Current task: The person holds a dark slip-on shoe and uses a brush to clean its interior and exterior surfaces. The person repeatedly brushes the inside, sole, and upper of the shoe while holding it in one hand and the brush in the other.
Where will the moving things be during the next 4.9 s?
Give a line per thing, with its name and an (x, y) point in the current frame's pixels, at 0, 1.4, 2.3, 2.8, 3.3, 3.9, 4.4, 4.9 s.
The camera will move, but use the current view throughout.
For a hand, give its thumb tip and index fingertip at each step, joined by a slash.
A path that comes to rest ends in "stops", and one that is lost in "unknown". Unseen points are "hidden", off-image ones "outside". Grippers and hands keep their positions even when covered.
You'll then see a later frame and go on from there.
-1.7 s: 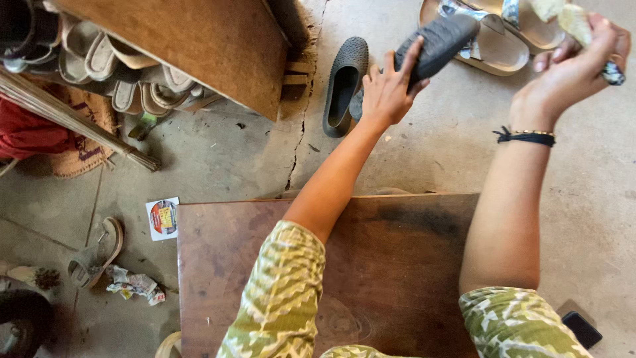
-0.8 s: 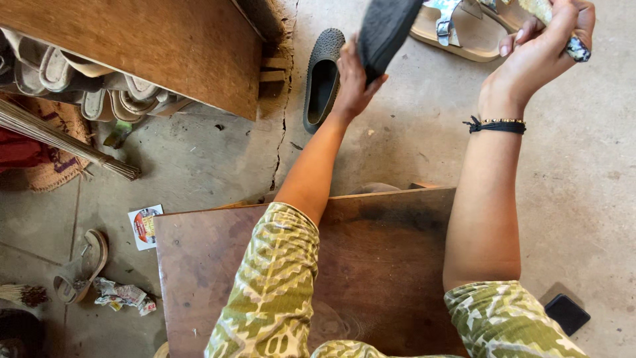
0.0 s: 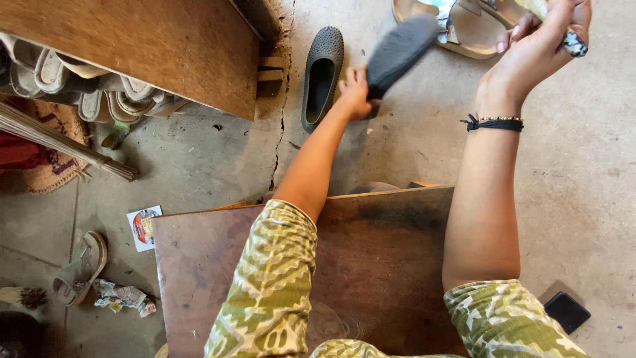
dark slip-on shoe: (396, 60) (430, 132) (360, 38) (351, 31) (367, 34) (352, 29) (320, 24) (350, 30)
paintbrush with pale handle: (545, 14) (545, 14) (438, 20) (388, 47) (403, 35) (385, 35) (361, 36) (371, 30)
left hand: (377, 106)/(363, 63) (409, 128)/(407, 130) (369, 68)/(353, 54) (366, 48)/(350, 50) (375, 64)/(357, 50) (361, 56)/(345, 45) (345, 53)/(317, 41) (370, 60)/(334, 36)
right hand: outside outside/(553, 12) (488, 2)/(470, 16) (393, 43)/(387, 49) (406, 25)/(398, 31) (390, 32)/(388, 30) (389, 61)/(391, 39) (382, 48)/(378, 22)

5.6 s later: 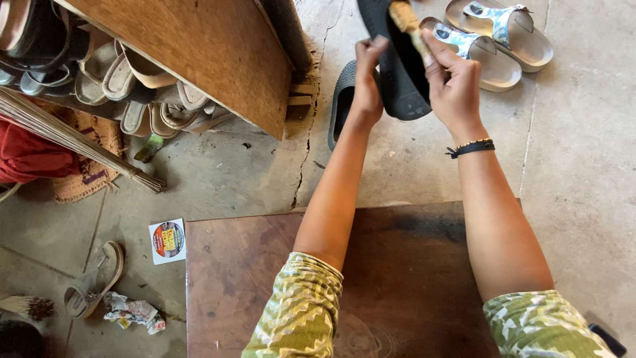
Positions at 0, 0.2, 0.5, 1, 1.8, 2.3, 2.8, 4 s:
paintbrush with pale handle: (417, 42) (401, 45) (409, 40) (415, 43) (413, 42) (412, 44) (414, 45) (408, 55)
left hand: (379, 42)/(382, 41) (350, 41)/(361, 38) (368, 37)/(382, 35) (377, 39)/(389, 36) (373, 35)/(393, 30) (375, 37)/(390, 33) (376, 34)/(384, 33) (359, 35)/(379, 35)
right hand: (426, 54)/(423, 28) (414, 61)/(408, 38) (425, 60)/(414, 29) (427, 60)/(418, 26) (423, 60)/(417, 33) (425, 58)/(416, 34) (425, 55)/(417, 34) (423, 66)/(412, 50)

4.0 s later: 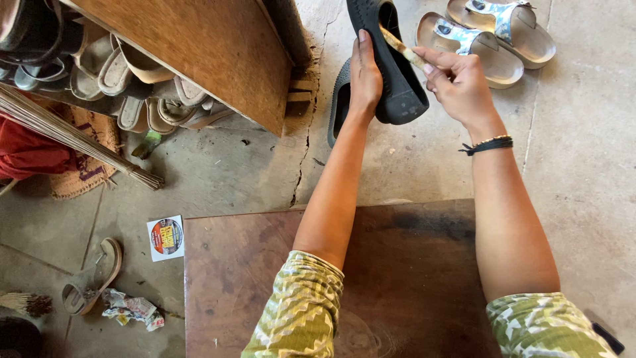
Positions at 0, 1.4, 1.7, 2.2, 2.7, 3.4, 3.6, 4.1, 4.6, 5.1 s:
dark slip-on shoe: (389, 58) (402, 58) (418, 69) (405, 65) (406, 67) (409, 70) (410, 67) (402, 61) stops
paintbrush with pale handle: (409, 55) (456, 38) (462, 65) (465, 69) (473, 64) (454, 72) (451, 81) (510, 58) (517, 49) (515, 50)
left hand: (360, 34)/(381, 34) (374, 40)/(404, 51) (392, 41)/(417, 45) (393, 34)/(418, 48) (393, 38)/(421, 51) (402, 46)/(417, 51) (411, 47)/(406, 51) (404, 60)/(416, 67) (394, 56)/(427, 65) (375, 39)/(425, 52)
right hand: (424, 65)/(413, 49) (463, 41)/(462, 39) (435, 50)/(444, 34) (449, 47)/(449, 33) (453, 39)/(444, 34) (447, 58)/(436, 44) (423, 75)/(418, 71) (503, 33)/(495, 27) (502, 29)/(506, 26) (498, 30)/(501, 27)

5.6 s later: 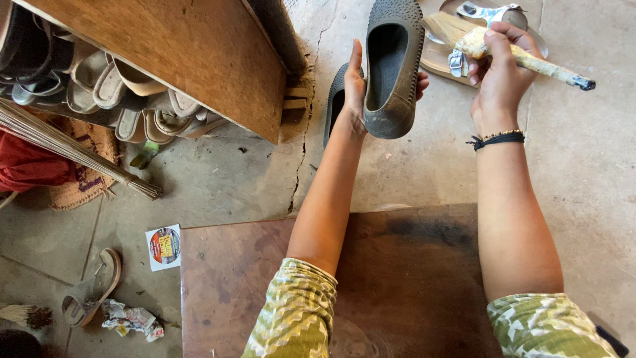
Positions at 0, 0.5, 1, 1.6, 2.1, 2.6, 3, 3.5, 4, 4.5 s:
dark slip-on shoe: (393, 64) (397, 70) (392, 73) (392, 74) (391, 71) (391, 79) (392, 89) (396, 90) (394, 92) (382, 85)
paintbrush with pale handle: (507, 52) (502, 51) (489, 56) (487, 56) (491, 67) (466, 104) (460, 100) (468, 90) (473, 91) (464, 89)
left hand: (351, 43)/(417, 60) (381, 45)/(414, 68) (377, 45)/(405, 57) (381, 47)/(407, 63) (379, 54)/(406, 65) (382, 71)/(409, 79) (378, 68)/(410, 74) (374, 61)/(404, 62) (377, 64)/(400, 67) (388, 67)/(376, 75)
right hand: (492, 32)/(494, 28) (485, 34)/(487, 30) (470, 40)/(472, 38) (467, 39)/(471, 39) (474, 53)/(481, 44) (455, 89)/(468, 78) (450, 86)/(455, 76) (461, 74)/(465, 66) (467, 75)/(482, 61) (453, 76)/(459, 62)

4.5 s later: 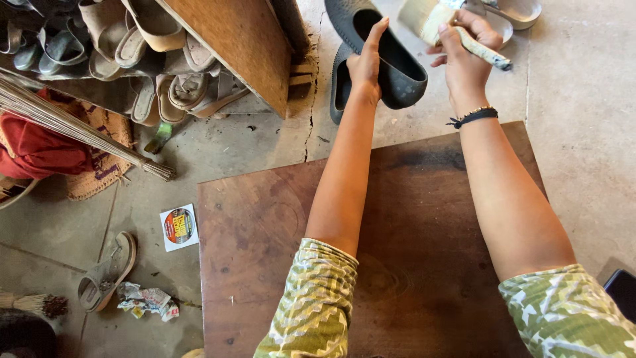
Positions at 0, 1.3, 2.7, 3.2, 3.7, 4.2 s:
dark slip-on shoe: (380, 48) (381, 51) (385, 53) (388, 56) (393, 53) (397, 50)
paintbrush with pale handle: (455, 36) (465, 25) (467, 26) (476, 25) (472, 25) (485, 44)
left hand: (385, 22)/(373, 43) (377, 22)/(361, 46) (374, 25)/(371, 37) (380, 26)/(377, 34) (409, 60)/(383, 34) (410, 75)/(381, 27)
right hand: (445, 23)/(449, 11) (468, 14)/(473, 13) (467, 16)/(468, 14) (474, 16)/(480, 11) (464, 20)/(468, 12) (439, 28)/(446, 12)

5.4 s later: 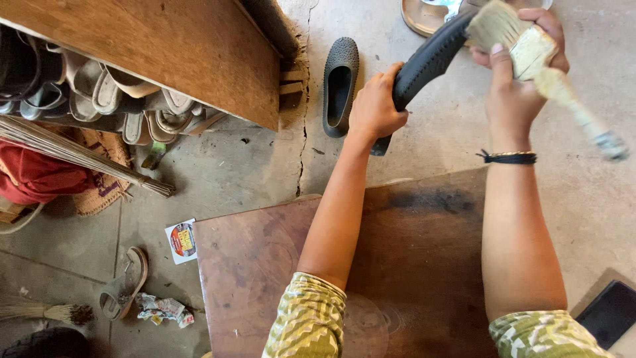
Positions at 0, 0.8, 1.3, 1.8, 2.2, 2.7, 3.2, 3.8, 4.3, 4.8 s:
dark slip-on shoe: (417, 72) (410, 64) (419, 62) (402, 61) (414, 69) (407, 70) (387, 59) (398, 63) stops
paintbrush with pale handle: (545, 76) (534, 71) (536, 76) (510, 75) (530, 74) (546, 75) (504, 89) (454, 94) (447, 100) (453, 100)
left hand: (403, 112)/(401, 62) (401, 105)/(394, 54) (409, 105)/(401, 55) (403, 95)/(393, 53) (403, 98)/(406, 62) (397, 93)/(403, 77) (355, 49)/(390, 47) (370, 45)/(389, 43) (373, 44)/(393, 48) (368, 44)/(395, 46)
right hand: (497, 40)/(523, 12) (468, 53)/(479, 27) (474, 52)/(486, 24) (437, 79)/(433, 59) (474, 48)/(491, 16) (486, 44)/(508, 18) (443, 67)/(447, 53) (425, 66)/(429, 45) (428, 71)/(425, 55) (423, 68)/(423, 46)

